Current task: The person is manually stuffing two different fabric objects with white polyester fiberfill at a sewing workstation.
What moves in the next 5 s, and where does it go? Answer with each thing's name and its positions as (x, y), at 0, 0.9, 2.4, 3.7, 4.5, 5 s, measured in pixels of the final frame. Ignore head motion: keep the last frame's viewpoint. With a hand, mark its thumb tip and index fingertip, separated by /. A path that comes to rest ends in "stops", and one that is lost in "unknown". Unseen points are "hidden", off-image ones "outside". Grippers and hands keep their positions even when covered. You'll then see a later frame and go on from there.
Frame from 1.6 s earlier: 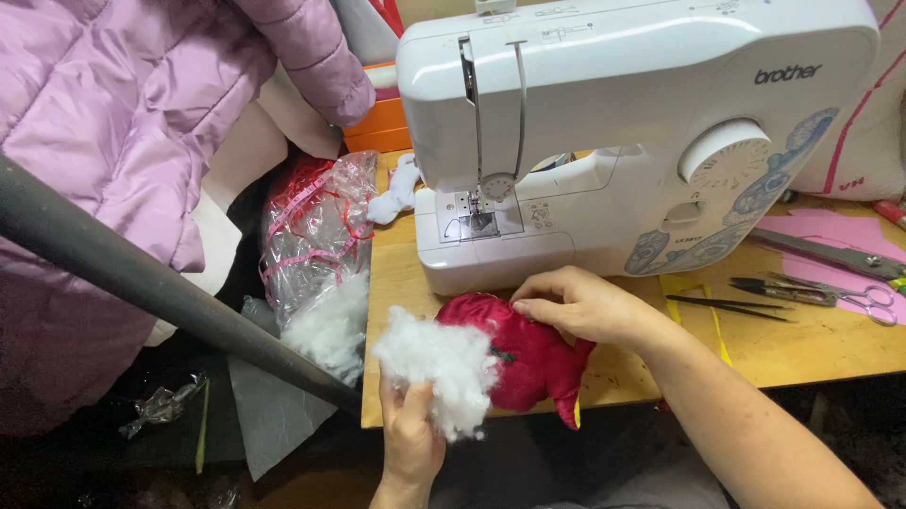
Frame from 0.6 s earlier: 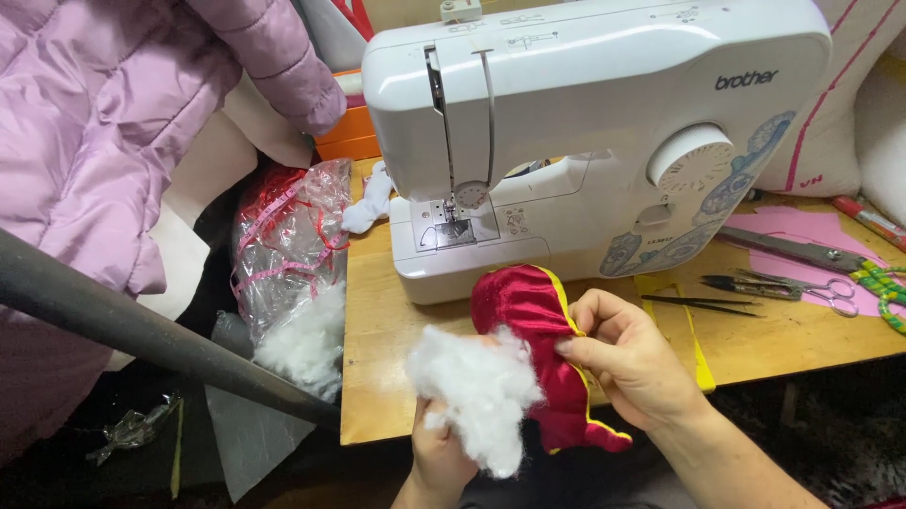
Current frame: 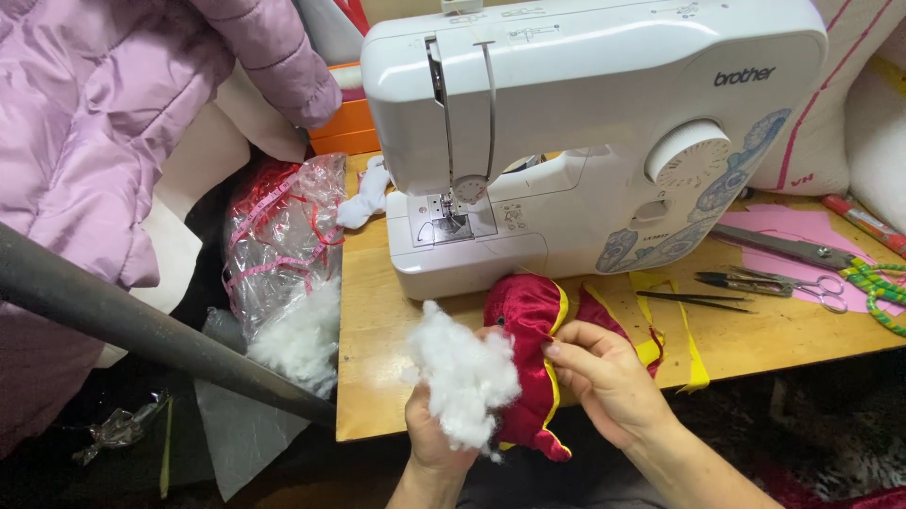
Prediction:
red and yellow fabric plush toy: (529, 361) (511, 294) (515, 295) (506, 297) (494, 298) (497, 297)
clump of white fiberfill: (464, 375) (478, 344) (546, 376) (518, 366) (532, 372) (530, 370)
left hand: (442, 379)/(482, 328) (474, 357)/(449, 340) (527, 356)/(531, 347) (499, 370)/(495, 308) (508, 366)/(511, 334) (514, 353)/(521, 338)
right hand: (550, 347)/(549, 344) (542, 338)/(537, 334) (541, 340)/(557, 335) (535, 337)/(558, 339) (539, 337)/(527, 334) (545, 335)/(537, 336)

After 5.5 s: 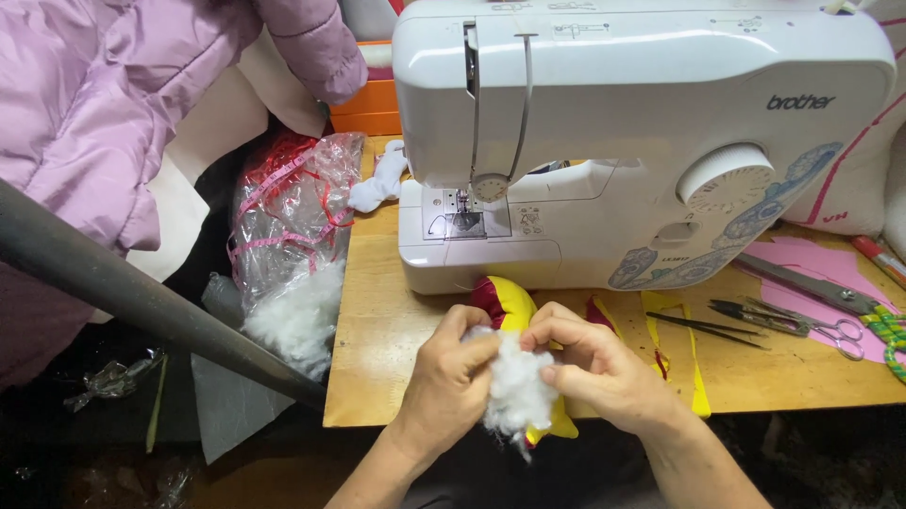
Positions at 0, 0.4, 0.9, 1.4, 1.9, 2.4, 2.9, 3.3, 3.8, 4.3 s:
clump of white fiberfill: (517, 385) (509, 373) (523, 383) (523, 373) (523, 354) (530, 363) (519, 355) (506, 370) (515, 376) (516, 375)
left hand: (500, 359)/(506, 354) (498, 362)/(493, 346) (507, 364)/(497, 351) (508, 339)/(494, 347) (502, 355)/(511, 333) (516, 356)/(518, 343) (498, 357)/(505, 345) (490, 377)/(492, 341) (503, 372)/(500, 338) (494, 329)/(485, 331)
right hand: (542, 376)/(520, 361) (530, 358)/(534, 354) (545, 363)/(529, 359) (521, 354)/(531, 351) (534, 338)/(542, 336) (533, 338)/(538, 338) (529, 340)/(525, 340) (536, 346)/(531, 343) (530, 354)/(523, 352) (513, 368)/(516, 364)

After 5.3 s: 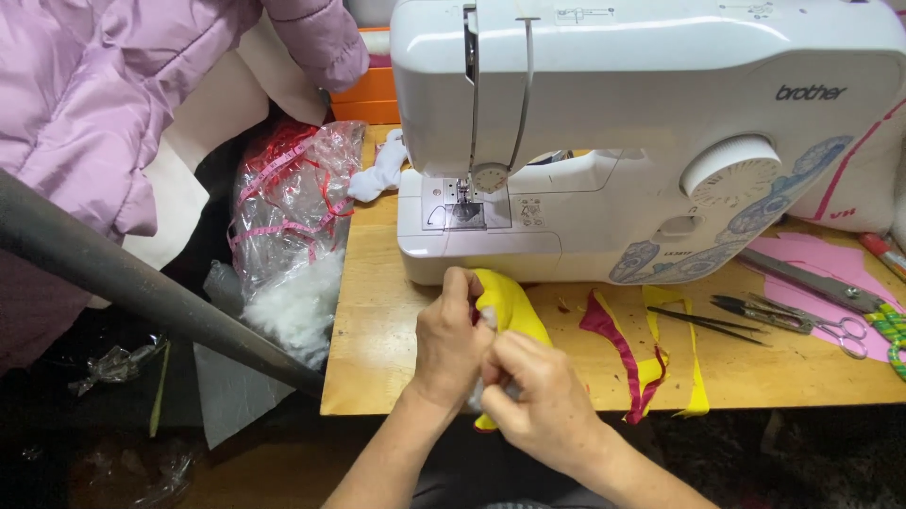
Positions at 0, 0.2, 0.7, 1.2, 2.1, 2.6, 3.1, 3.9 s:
red and yellow fabric plush toy: (512, 317) (507, 301) (505, 293) (522, 373) (496, 308) (511, 330) (515, 392) (525, 309)
clump of white fiberfill: (486, 370) (516, 366) (524, 361) (530, 332) (508, 354) (522, 361) (504, 352) (549, 351)
left hand: (482, 314)/(476, 297) (484, 315)/(479, 296) (487, 320)/(501, 316) (507, 351)/(496, 323) (488, 332)/(466, 335) (504, 358)/(504, 350) (495, 327)/(469, 333) (519, 358)/(541, 340)
right hand: (504, 378)/(510, 380) (522, 342)/(518, 326) (533, 340)/(525, 317) (530, 315)/(560, 308) (508, 340)/(512, 305) (525, 340)/(530, 322) (545, 344)/(515, 321) (533, 325)/(544, 315)

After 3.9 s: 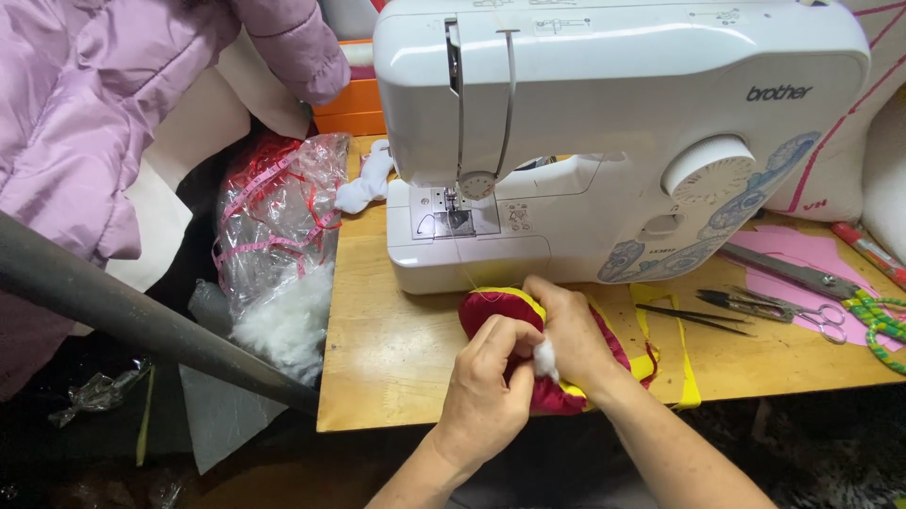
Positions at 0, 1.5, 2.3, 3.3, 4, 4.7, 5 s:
red and yellow fabric plush toy: (518, 317) (492, 346) (510, 349) (508, 347) (513, 345) (531, 341) (527, 365)
clump of white fiberfill: (545, 356) (558, 337) (572, 335) (559, 329) hidden hidden hidden
left hand: (516, 366)/(536, 347) (498, 339)/(486, 303) (515, 332)/(493, 289) (508, 330)/(489, 294) (528, 342)/(489, 290) (517, 338)/(473, 271) (471, 319)/(497, 293)
right hand: (527, 331)/(538, 321) (546, 359)/(550, 322) (564, 351)/(544, 346) (547, 347)/(555, 322) (554, 352)/(520, 351) (558, 352)/(532, 325) (576, 336)/(549, 325)

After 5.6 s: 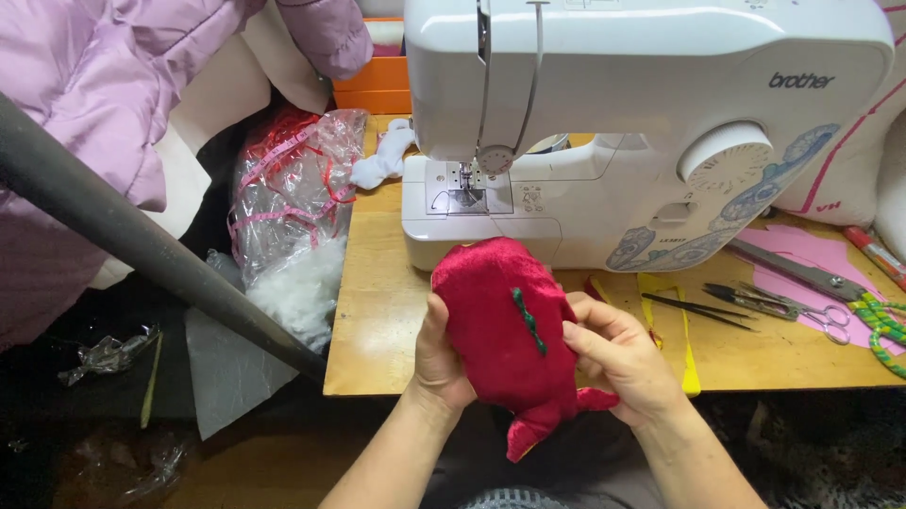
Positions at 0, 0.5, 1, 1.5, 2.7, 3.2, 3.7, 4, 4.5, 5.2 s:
red and yellow fabric plush toy: (508, 336) (499, 326) (520, 360) (534, 346) (530, 372) (533, 357) (528, 347) (523, 345) (525, 328) (527, 335)
left hand: (443, 298)/(515, 268) (461, 319)/(470, 245) (498, 387)/(507, 250) (490, 379)/(504, 296) (505, 333)/(488, 327) (517, 330)/(515, 329) (507, 292)/(510, 284) (509, 288)/(511, 299) (489, 378)/(484, 252) (504, 331)/(485, 264)
right hand: (560, 332)/(555, 331) (526, 398)/(542, 277) (571, 413)/(525, 313) (612, 387)/(564, 277) (614, 290)/(617, 304) (574, 342)/(568, 300) (591, 329)/(578, 294) (585, 323)/(568, 299) (601, 335)/(585, 279) (570, 329)/(566, 294)

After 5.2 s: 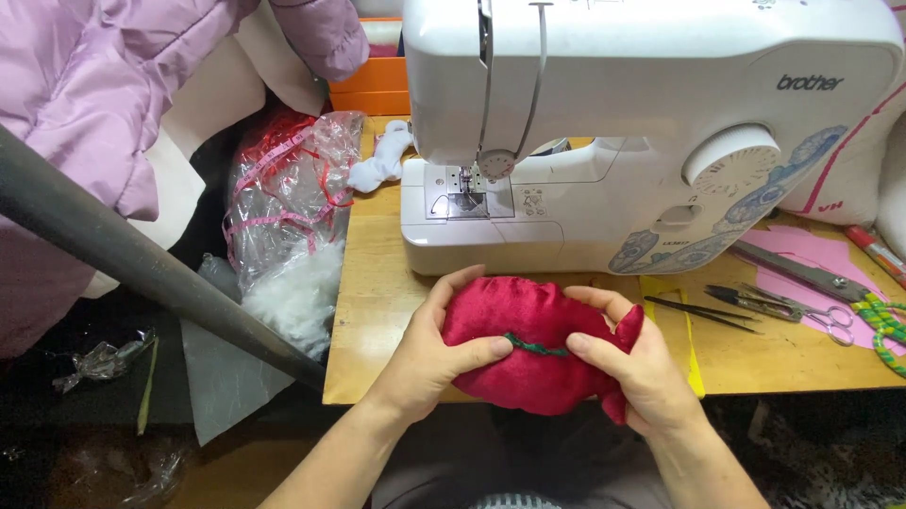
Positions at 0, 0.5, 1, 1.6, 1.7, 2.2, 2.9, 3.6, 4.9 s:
red and yellow fabric plush toy: (529, 344) (525, 350) (524, 336) (545, 354) (550, 357) (516, 343) (520, 335) (536, 339) (528, 340)
left hand: (506, 341)/(485, 271) (493, 379)/(468, 249) (492, 342)/(482, 258) (539, 384)/(523, 300) (544, 390)/(526, 323) (508, 386)/(481, 264) (504, 335)/(504, 303) (503, 321)/(521, 312) (503, 341)/(516, 338)
right hand: (573, 337)/(567, 300) (573, 358)/(569, 311) (561, 361)/(568, 311) (580, 380)/(588, 319) (584, 382)/(593, 318) (555, 375)/(562, 338) (555, 332)/(553, 331) (572, 327)/(572, 328) (567, 347)/(534, 345)

